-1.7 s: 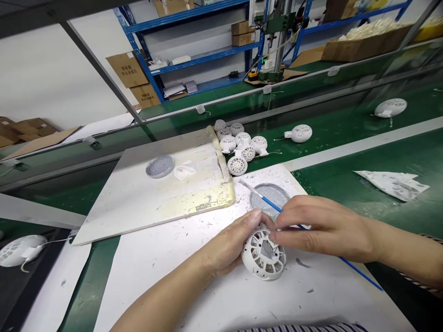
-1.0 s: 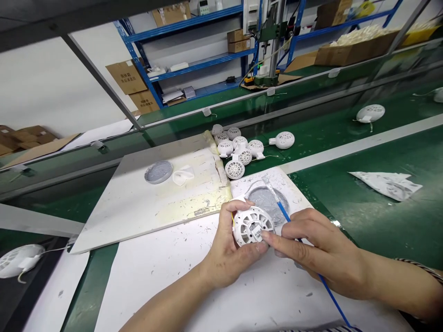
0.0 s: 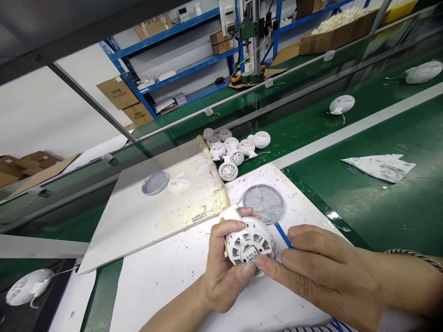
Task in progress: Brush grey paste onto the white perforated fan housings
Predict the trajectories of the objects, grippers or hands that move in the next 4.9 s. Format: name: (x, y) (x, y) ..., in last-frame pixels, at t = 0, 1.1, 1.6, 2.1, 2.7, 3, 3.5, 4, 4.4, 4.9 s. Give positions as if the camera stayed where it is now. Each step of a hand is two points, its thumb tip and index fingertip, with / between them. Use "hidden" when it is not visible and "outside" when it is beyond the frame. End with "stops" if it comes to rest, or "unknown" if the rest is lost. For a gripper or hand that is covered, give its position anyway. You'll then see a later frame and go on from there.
thin blue paintbrush: (302, 267) (299, 255) (303, 254) (332, 194) (284, 186) (276, 189) (275, 182) (285, 181) (283, 183) (289, 188)
white perforated fan housing: (249, 245) (244, 244) (244, 246) (159, 251) (23, 260) stops
white perforated fan housing: (228, 171) (228, 171) (228, 171) (228, 171) (234, 156) (232, 156) (190, 172) (217, 203) (220, 215) (229, 223)
left hand: (252, 268)/(245, 228) (246, 244)/(238, 229) (256, 269)/(240, 247) unknown
right hand: (302, 286)/(258, 264) (293, 261)/(257, 253) (295, 266)/(261, 255) (312, 188)/(293, 180) (274, 187)/(272, 192) (268, 190)/(267, 194) (271, 179)/(273, 183) (284, 174)/(286, 176) (287, 173)/(289, 177) (290, 179)/(291, 186)

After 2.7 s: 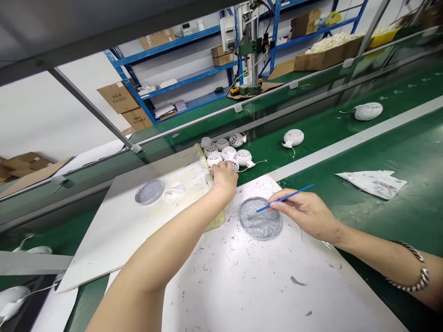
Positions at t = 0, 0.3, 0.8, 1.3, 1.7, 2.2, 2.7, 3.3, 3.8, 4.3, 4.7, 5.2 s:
thin blue paintbrush: (280, 201) (273, 204) (271, 196) (282, 195) (279, 197) (285, 205) (298, 216) (327, 200) (314, 193) (286, 202) (282, 195) (296, 195)
white perforated fan housing: (230, 167) (229, 168) (185, 184) (209, 222) (211, 238) (220, 247) (211, 253) (201, 225) (38, 232) stops
white perforated fan housing: (229, 154) (229, 154) (229, 154) (229, 154) (229, 154) (229, 154) (229, 154) (229, 154) (229, 154) (223, 175) (196, 173) (215, 219)
left hand: (233, 184)/(234, 176) (225, 183)/(232, 173) (186, 183)/(183, 174) (230, 231)/(218, 200) (231, 243)/(228, 214) (223, 218)/(237, 222) (239, 242)/(238, 222) (210, 221)/(201, 210) (163, 185)/(160, 181) (221, 184)/(230, 169) (203, 175)/(193, 157) (227, 229)/(216, 198)
right hand: (270, 203)/(269, 207) (264, 206)/(263, 209) (267, 193)/(269, 196) (280, 188)/(282, 190) (283, 187)/(285, 191) (286, 197)/(287, 203) (282, 218)/(282, 221) (314, 198)/(315, 200) (296, 198)/(294, 199) (275, 206)/(275, 208) (279, 189)/(282, 193) (286, 197)/(288, 195)

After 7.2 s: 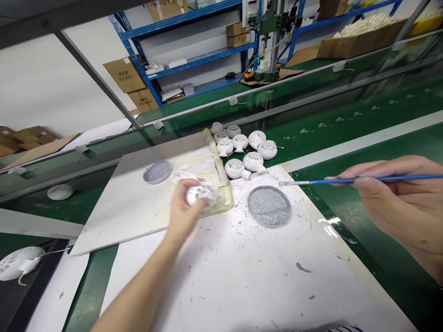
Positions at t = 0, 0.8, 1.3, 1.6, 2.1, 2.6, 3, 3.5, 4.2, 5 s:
thin blue paintbrush: (361, 180) (308, 190) (301, 185) (297, 187) (300, 186) (313, 189) (333, 253) (340, 236) (319, 254) (353, 225)
white perforated fan housing: (201, 196) (90, 196) (90, 196) (90, 196) (90, 196) (90, 196) (90, 196) (90, 196) hidden hidden
white perforated fan housing: (234, 168) (239, 166) (224, 152) (228, 182) (236, 210) (242, 222) (237, 222) (257, 259) (257, 235) (157, 182)
left hand: (205, 197)/(196, 186) (241, 176)/(245, 181) (226, 158)/(224, 141) (231, 186)/(221, 169) (234, 189)/(238, 194) (242, 194)/(248, 202) (241, 195)/(247, 203) (258, 210)/(275, 235) (271, 235)/(269, 217) (171, 184)/(167, 178)
right hand: (353, 178)/(358, 181) (297, 191)/(297, 193) (301, 178)/(302, 182) (300, 178)/(301, 183) (302, 176)/(305, 182) (298, 191)/(301, 190) (318, 250)/(293, 244) (295, 219)/(289, 211) (291, 238)/(275, 240) (313, 206)/(296, 199)

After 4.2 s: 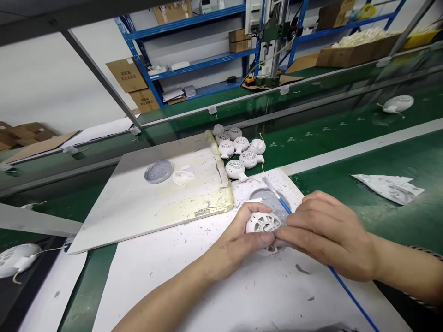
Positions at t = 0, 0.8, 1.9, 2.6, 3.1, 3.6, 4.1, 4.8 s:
thin blue paintbrush: (320, 253) (353, 225) (294, 192) (292, 189) (303, 182) (322, 201) (331, 196) (341, 191)
white perforated fan housing: (264, 231) (162, 180) (44, 210) (44, 210) (44, 210) (44, 210) (44, 210) hidden
white perforated fan housing: (235, 169) (235, 169) (212, 148) (221, 193) (243, 220) (249, 223) (249, 224) (85, 194)
left hand: (273, 234)/(270, 217) (173, 184)/(169, 177) (205, 143)/(210, 138) (228, 197)/(220, 178) (235, 190)/(244, 201) (252, 210)/(252, 205) (257, 222)/(251, 208) (142, 169)/(137, 167)
right hand: (293, 238)/(276, 239) (314, 207)/(298, 200) (285, 191)/(284, 196) (293, 180)/(294, 187) (302, 173)/(303, 180) (300, 203)/(300, 207) unknown

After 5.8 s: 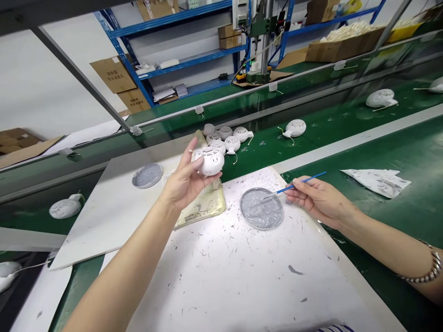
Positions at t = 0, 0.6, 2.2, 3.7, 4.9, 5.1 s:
thin blue paintbrush: (293, 186) (300, 187) (347, 192) (286, 188) (299, 181) (301, 179)
white perforated fan housing: (208, 160) (224, 221) (127, 184) hidden hidden hidden
white perforated fan housing: (217, 147) (217, 147) (217, 147) (165, 173) (214, 220) (219, 223)
left hand: (207, 159)/(200, 139) (235, 216)/(230, 202) (145, 185)/(132, 180) (160, 161)/(164, 161) (232, 236)/(221, 199) (223, 223)/(224, 200)
right hand: (292, 179)/(292, 184) (296, 184)/(296, 186) (335, 192)/(338, 194) (284, 183)/(284, 186) (295, 177)/(295, 180) (296, 174)/(296, 178)

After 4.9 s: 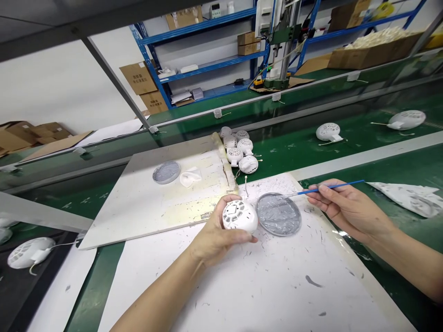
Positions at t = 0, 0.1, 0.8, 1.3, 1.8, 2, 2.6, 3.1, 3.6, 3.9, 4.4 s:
thin blue paintbrush: (323, 189) (325, 187) (332, 210) (349, 220) (323, 270) (324, 277) (325, 272) (325, 260) (368, 194) (333, 192) (314, 192)
white perforated fan housing: (239, 218) (245, 221) (249, 236) (248, 237) (266, 280) (268, 282) (269, 256) (221, 211) (99, 196) stops
white perforated fan housing: (248, 164) (248, 164) (248, 164) (248, 164) (248, 164) (248, 164) (248, 164) (248, 164) (248, 164) (258, 168) (238, 150)
left hand: (255, 235)/(241, 200) (246, 222)/(244, 200) (244, 204)/(251, 216) (244, 208)/(253, 218) (267, 229)/(280, 254) (267, 232)/(288, 257) (284, 262)/(273, 231) (224, 213)/(222, 194) (169, 167)/(167, 158) (254, 175)/(264, 179) (242, 159)/(235, 136)
right hand: (318, 185)/(317, 188) (320, 182)/(319, 186) (308, 214)/(311, 215) (318, 222)/(319, 221) (286, 260)/(276, 248) (290, 262)/(273, 265) (314, 268)/(279, 255) (319, 246)/(288, 238) (333, 198)/(323, 195) (314, 197)/(311, 201) (300, 191)/(301, 196)

